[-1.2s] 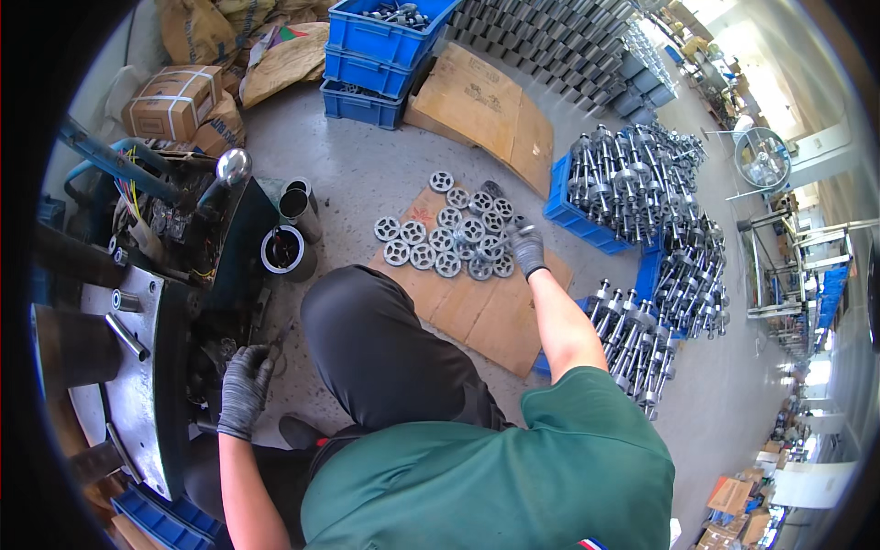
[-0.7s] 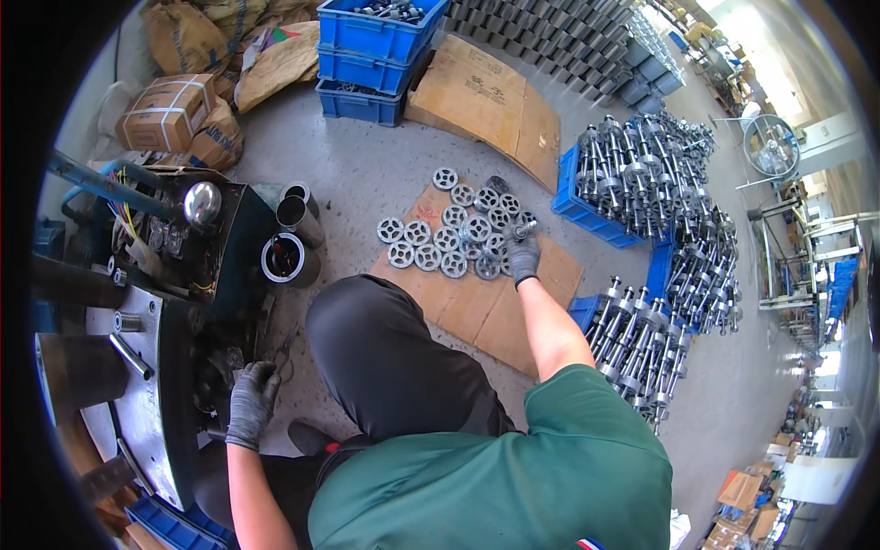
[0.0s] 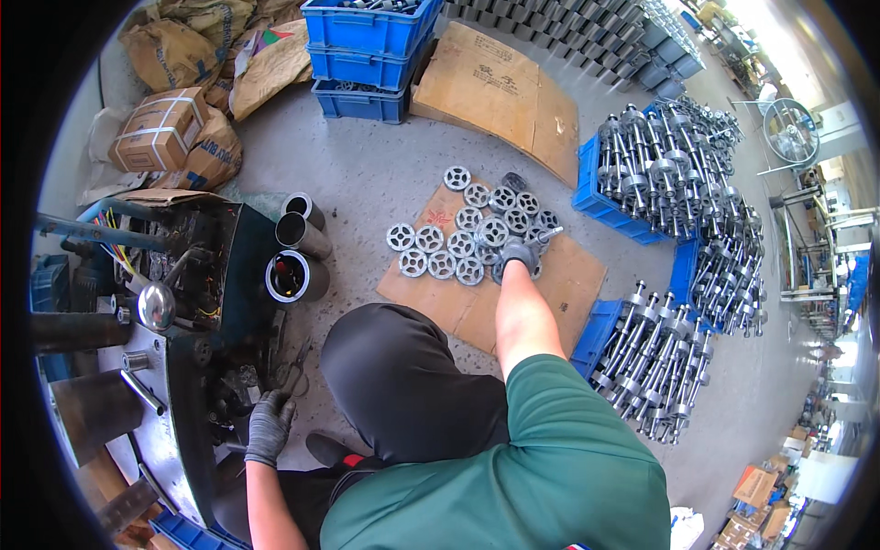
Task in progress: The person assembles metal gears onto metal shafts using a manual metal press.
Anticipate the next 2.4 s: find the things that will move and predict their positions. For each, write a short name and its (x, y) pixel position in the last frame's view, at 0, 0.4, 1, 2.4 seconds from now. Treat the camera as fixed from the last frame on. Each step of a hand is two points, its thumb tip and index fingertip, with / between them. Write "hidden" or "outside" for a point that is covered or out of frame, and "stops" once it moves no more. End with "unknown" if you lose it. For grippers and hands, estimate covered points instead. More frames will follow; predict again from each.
metal shaft with gear: (538, 241) (590, 221) (521, 256) (199, 398)
left hand: (291, 405)/(287, 398) (310, 393)/(305, 385) (298, 404)/(289, 391) (230, 397)/(248, 399)
right hand: (517, 240)/(531, 244) (556, 225)/(554, 232) (491, 283)/(494, 280) (182, 281)/(182, 243)

